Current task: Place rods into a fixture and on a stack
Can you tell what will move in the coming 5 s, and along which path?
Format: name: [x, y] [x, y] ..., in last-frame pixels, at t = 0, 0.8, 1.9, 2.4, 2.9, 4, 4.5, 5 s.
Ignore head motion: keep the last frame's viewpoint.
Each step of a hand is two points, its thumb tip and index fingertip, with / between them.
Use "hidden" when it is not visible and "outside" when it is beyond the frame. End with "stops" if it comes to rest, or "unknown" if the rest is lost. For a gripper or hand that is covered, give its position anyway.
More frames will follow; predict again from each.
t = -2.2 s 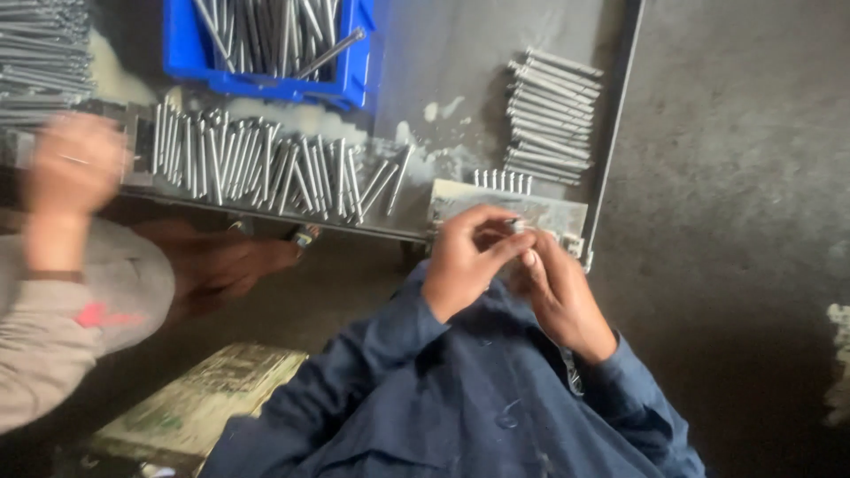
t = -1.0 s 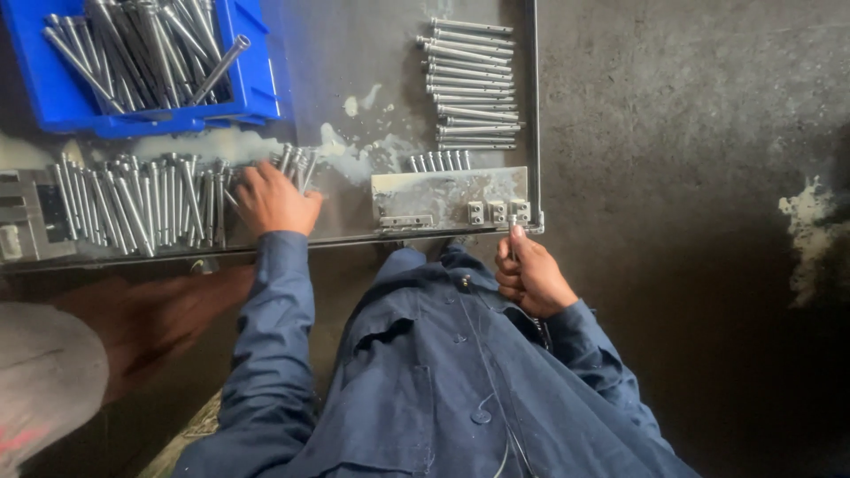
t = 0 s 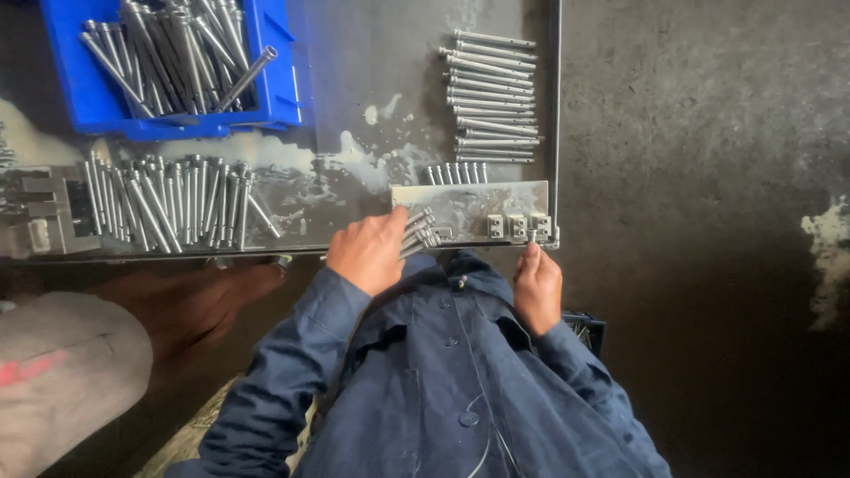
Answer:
bunch of steel rods: [405, 234] [419, 236] [369, 229] [339, 254] [409, 243] [402, 242] [380, 250] [395, 242]
steel rod: [533, 250] [527, 244] [314, 52] hidden hidden hidden hidden hidden
steel rod: hidden hidden hidden hidden [456, 243] [518, 248] [518, 250] [526, 246]
left hand: [392, 258]/[398, 222] [400, 251]/[409, 220] [391, 238]/[369, 222] [359, 230]/[355, 225] [447, 238]/[430, 217] [423, 234]/[406, 210] [402, 239]/[383, 217] [417, 234]/[397, 207]
right hand: [537, 244]/[520, 272] [533, 245]/[509, 259] [277, 91]/[286, 92] [175, 22]/[182, 25] [454, 241]/[446, 230] [522, 231]/[498, 256] [521, 241]/[500, 252] [530, 236]/[499, 249]

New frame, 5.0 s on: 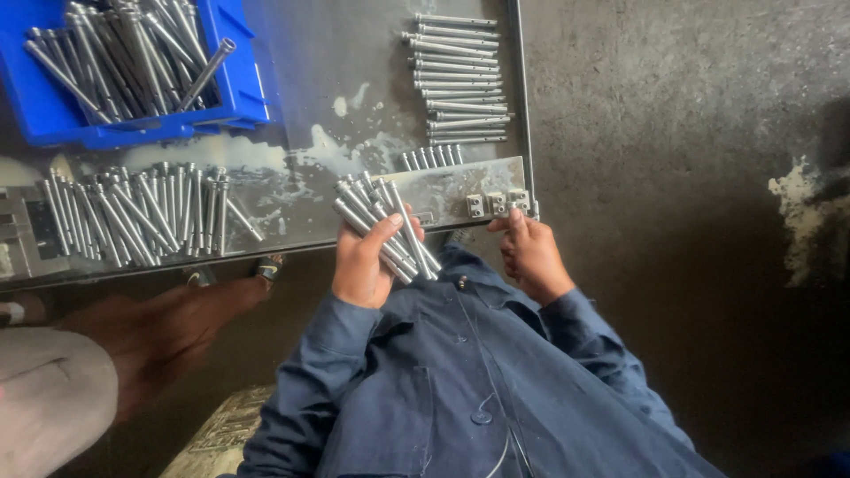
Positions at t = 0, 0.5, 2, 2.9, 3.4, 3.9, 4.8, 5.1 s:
bunch of steel rods: [385, 228] [354, 245] [403, 234] [364, 243] [367, 242] [372, 232] [384, 232] [384, 228]
steel rod: [514, 223] [421, 132] hidden hidden hidden hidden hidden hidden
steel rod: hidden hidden [497, 225] [474, 184] [447, 179] [434, 86] hidden hidden
left hand: [406, 218]/[383, 195] [372, 232]/[354, 220] [427, 229]/[407, 211] [383, 223]/[362, 217] [383, 221]/[361, 218] [397, 211]/[376, 210] [413, 217]/[389, 204] [410, 216]/[399, 215]
right hand: [518, 213]/[489, 230] [402, 147]/[405, 131] [504, 221]/[481, 231] [456, 180]/[472, 174] [438, 181]/[441, 172] [440, 95]/[438, 80] [501, 212]/[475, 231] [510, 208]/[486, 232]

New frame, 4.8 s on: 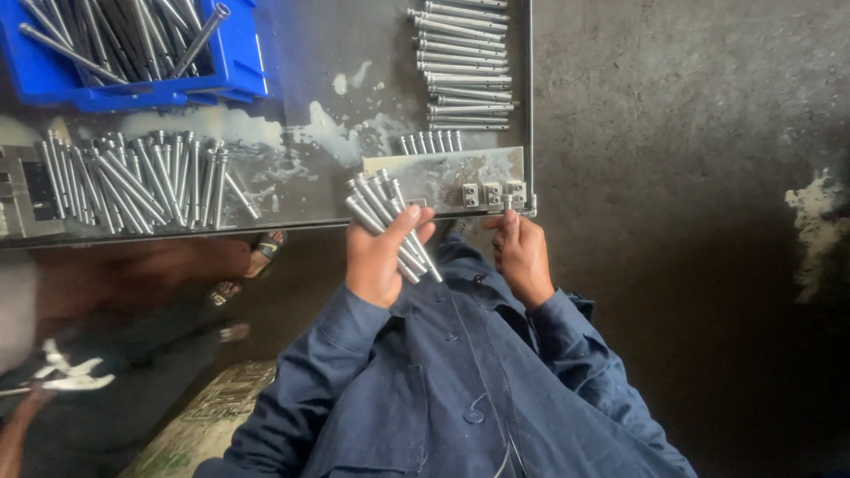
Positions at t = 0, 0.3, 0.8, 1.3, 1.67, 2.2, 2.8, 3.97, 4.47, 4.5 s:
bunch of steel rods: [392, 226] [391, 222] [418, 223] [420, 225] [419, 228] [417, 225] [421, 226] [314, 255] [397, 225] [401, 225]
steel rod: [509, 220] [517, 217] [524, 230] [532, 230] [526, 229] [527, 224] [525, 222] hidden hidden hidden
left hand: [421, 213]/[398, 198] [419, 212]/[407, 210] [409, 249]/[412, 209] [409, 249]/[411, 214] [407, 252]/[411, 214] [405, 247]/[410, 218] [410, 251]/[411, 217] [323, 234]/[315, 227] [433, 217]/[418, 200] [434, 218]/[422, 202]
right hand: [511, 213]/[483, 230] [519, 210]/[494, 232] [527, 226]/[510, 241] [537, 225]/[508, 238] [526, 221]/[500, 238] [538, 215]/[503, 235] [526, 213]/[502, 235] unknown

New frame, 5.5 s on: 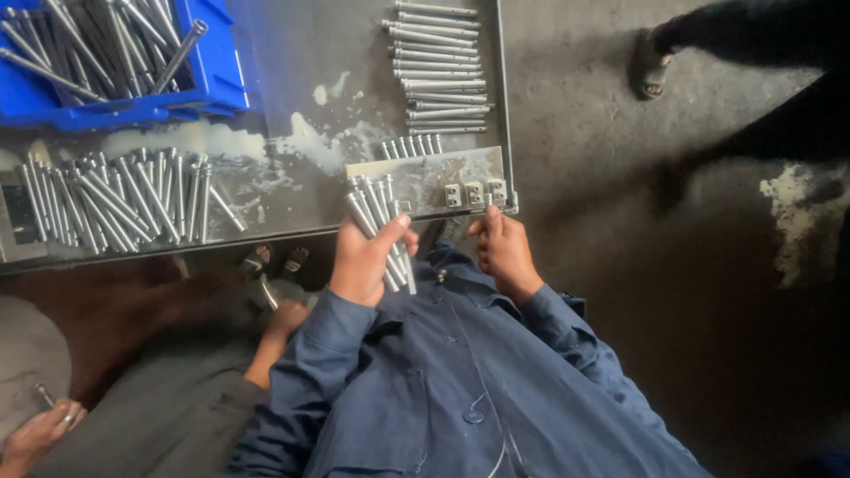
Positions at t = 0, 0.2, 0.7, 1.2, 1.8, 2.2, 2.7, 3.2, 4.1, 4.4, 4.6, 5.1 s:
bunch of steel rods: [381, 232] [385, 203] [402, 192] [403, 201] [395, 206] [346, 225] [343, 249] [310, 307] [402, 232] [375, 234] [367, 237] [368, 239]
steel rod: [490, 216] [496, 211] [497, 204] [491, 211] [507, 181] [436, 152] [428, 159] [429, 4] hidden hidden hidden hidden
steel rod: hidden hidden hidden hidden hidden hidden hidden hidden [453, 219] [500, 226] [497, 222] [509, 206]
left hand: [409, 218]/[393, 211] [405, 219]/[384, 188] [387, 203]/[393, 182] [394, 190]/[397, 195] [385, 200]/[389, 206] [377, 211]/[359, 206] [361, 229]/[349, 221] [322, 285]/[313, 279] [439, 209]/[432, 195] [406, 215]/[398, 202] [396, 217]/[384, 205] [395, 218]/[383, 209]
right hand: [494, 206]/[469, 231] [499, 199]/[477, 228] [498, 193]/[487, 219] [495, 203]/[485, 227] [509, 189]/[487, 215] [425, 154]/[427, 146] [421, 162]/[419, 154] [468, 23]/[470, 24] [449, 221]/[441, 206] [503, 210]/[482, 214] [502, 206]/[484, 212] [514, 195]/[491, 221]

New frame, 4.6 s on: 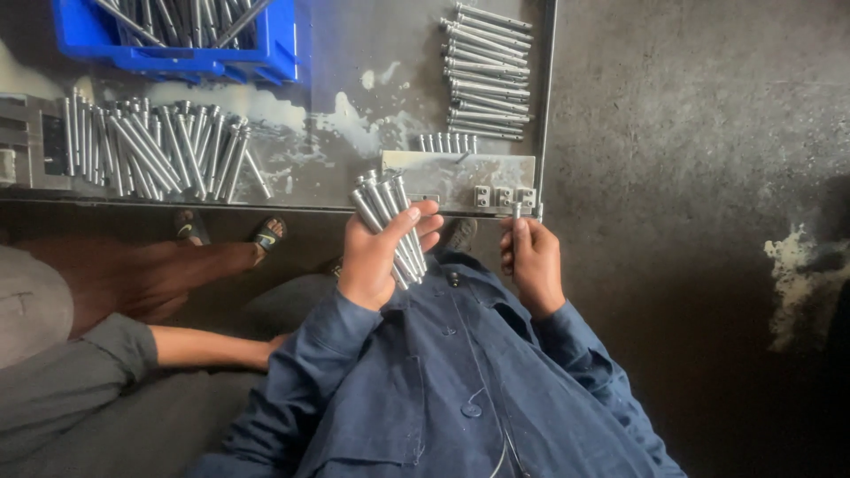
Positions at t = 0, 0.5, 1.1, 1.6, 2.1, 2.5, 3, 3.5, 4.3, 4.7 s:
bunch of steel rods: [389, 228] [390, 231] [368, 216] [325, 194] [331, 189] [331, 188] [342, 188] [440, 219] [403, 217] [402, 216]
steel rod: [515, 235] [533, 220] [503, 169] [478, 177] [497, 179] [571, 136] [498, 80] [511, 59] stops
steel rod: hidden hidden hidden hidden hidden hidden hidden [480, 221] [508, 231] [509, 229]
left hand: [422, 213]/[410, 200] [421, 214]/[409, 205] [391, 195]/[374, 187] [355, 172]/[339, 163] [361, 171]/[346, 162] [362, 169]/[349, 163] [364, 174]/[359, 173] [477, 223]/[467, 210] [435, 208]/[422, 196] [432, 204]/[418, 192]
right hand: [520, 221]/[501, 225] [536, 212]/[509, 233] [488, 165]/[495, 163] [460, 170]/[466, 168] [473, 167]/[475, 166] [551, 164]/[532, 163] [498, 88]/[493, 82] [476, 218]/[464, 200] [513, 229]/[484, 239] [514, 227]/[486, 236]

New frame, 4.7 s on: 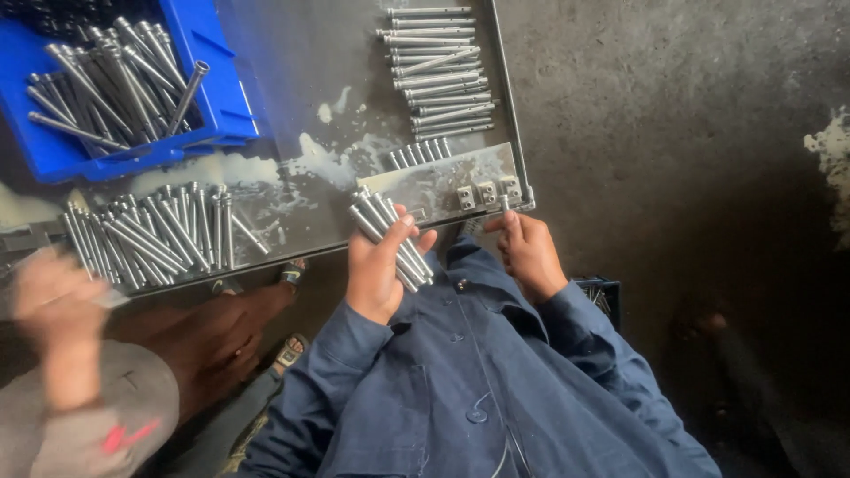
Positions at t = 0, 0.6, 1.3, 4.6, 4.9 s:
bunch of steel rods: [392, 238] [382, 239] [385, 237] [322, 267] [377, 238]
left hand: [418, 219]/[403, 209] [403, 221]/[391, 211] [406, 216]/[394, 206] [331, 240]/[325, 239] [404, 210]/[397, 208]
right hand: [512, 213]/[487, 228] [519, 202]/[497, 226] [515, 209]/[495, 232] [148, 20]/[153, 33] [395, 227]/[383, 198]

